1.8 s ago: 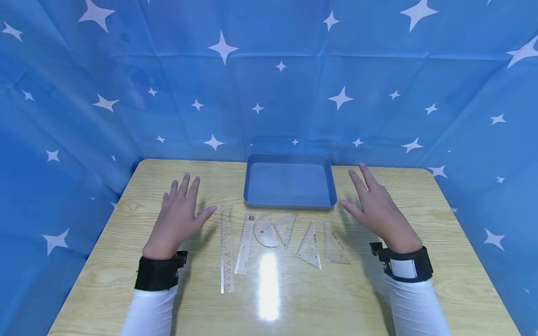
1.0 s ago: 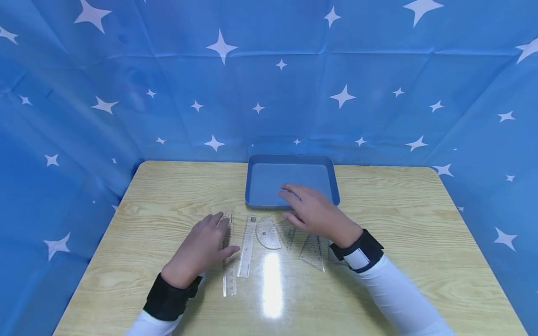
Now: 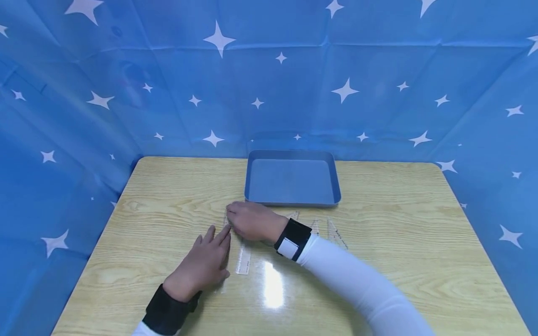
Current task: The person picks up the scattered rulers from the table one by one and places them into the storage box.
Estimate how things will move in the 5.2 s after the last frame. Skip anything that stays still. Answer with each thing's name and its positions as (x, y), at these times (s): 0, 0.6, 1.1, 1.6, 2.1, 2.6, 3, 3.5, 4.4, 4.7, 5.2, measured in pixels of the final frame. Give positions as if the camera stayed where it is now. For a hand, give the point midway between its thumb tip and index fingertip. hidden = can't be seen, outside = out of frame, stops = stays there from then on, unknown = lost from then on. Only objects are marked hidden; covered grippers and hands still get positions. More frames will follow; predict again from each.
long clear stencil ruler: (226, 241) (215, 234) (214, 234) (215, 235) (215, 236) (218, 227) (236, 208) (264, 196) (292, 190) (295, 191) (294, 196)
left hand: (229, 253) (210, 252) (202, 247) (206, 249) (205, 241) (210, 225) (229, 210) (249, 196) (276, 190) (282, 191) (281, 192)
right hand: (229, 218) (229, 226) (230, 224) (227, 218) (227, 217) (236, 214) (255, 199) (279, 192) (307, 191) (310, 192) (309, 196)

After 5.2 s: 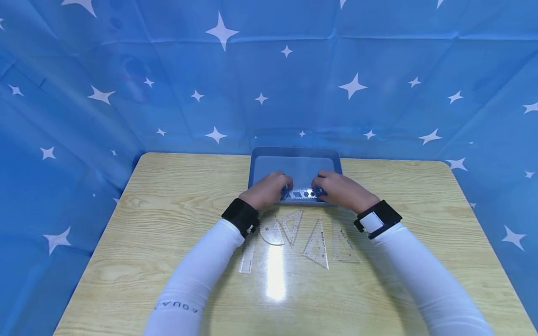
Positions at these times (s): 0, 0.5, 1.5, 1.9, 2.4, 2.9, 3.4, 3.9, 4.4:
short clear straight ruler: (249, 244) (249, 244) (249, 244) (249, 244) (250, 240) (246, 238) (239, 231) (236, 230) (235, 233)
left hand: (285, 191) (285, 192) (259, 185) (247, 205) (249, 234) (243, 241) (230, 232) (221, 233) (224, 237)
right hand: (314, 194) (315, 196) (288, 193) (266, 208) (251, 221) (251, 222) (248, 223) (249, 216) (247, 217)

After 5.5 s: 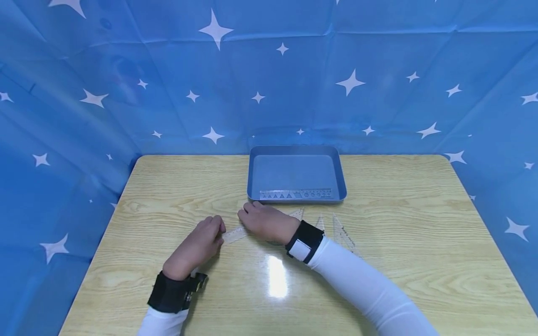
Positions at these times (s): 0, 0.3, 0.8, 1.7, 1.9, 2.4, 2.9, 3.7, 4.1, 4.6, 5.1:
short clear straight ruler: (235, 234) (234, 232) (233, 222) (270, 194) (280, 190) (291, 181) (296, 185) (309, 179) (308, 177) stops
left hand: (223, 236) (222, 234) (225, 222) (258, 199) (267, 192) (280, 183) (285, 185) (294, 188) (293, 192) (292, 195) (292, 184)
right hand: (246, 218) (246, 218) (247, 213) (285, 196) (295, 191) (307, 184) (310, 185) (322, 175) (320, 169) (320, 170) (315, 172)

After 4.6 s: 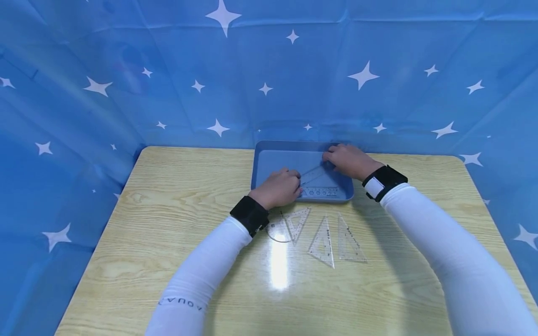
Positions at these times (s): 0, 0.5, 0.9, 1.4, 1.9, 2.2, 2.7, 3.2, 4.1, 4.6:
clear semicircular protractor: (277, 228) (277, 228) (277, 228) (277, 228) (276, 226) (273, 225) (267, 225) (264, 224) stops
left hand: (298, 192) (298, 181) (277, 183) (258, 201) (267, 226) (265, 225) (267, 226) (258, 232) (258, 226) (255, 229)
right hand: (327, 167) (322, 169) (312, 186) (303, 203) (286, 226) (282, 231) (271, 241) (269, 242) (269, 224) (266, 223)

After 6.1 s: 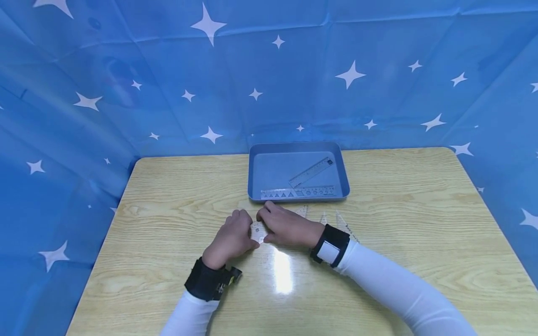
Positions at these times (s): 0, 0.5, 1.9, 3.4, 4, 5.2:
clear semicircular protractor: (258, 231) (257, 230) (267, 186) (277, 167) (279, 168) (275, 168)
left hand: (253, 239) (252, 228) (262, 187) (269, 165) (270, 163) (270, 173)
right hand: (261, 230) (261, 230) (271, 185) (281, 165) (293, 163) (302, 197)

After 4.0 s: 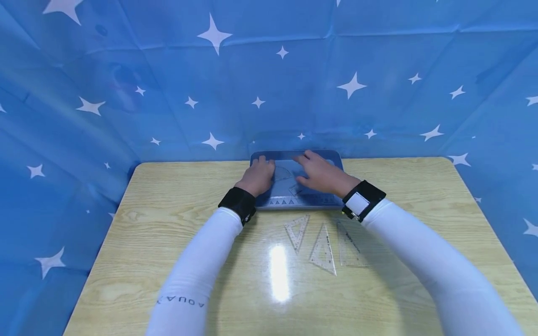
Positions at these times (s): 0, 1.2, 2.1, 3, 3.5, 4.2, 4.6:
left hand: (271, 170) (271, 179) (286, 232) (282, 233) (283, 230) (283, 235) (283, 234)
right hand: (294, 170) (303, 204) (301, 238) (291, 241) (288, 227) (290, 231) (291, 234)

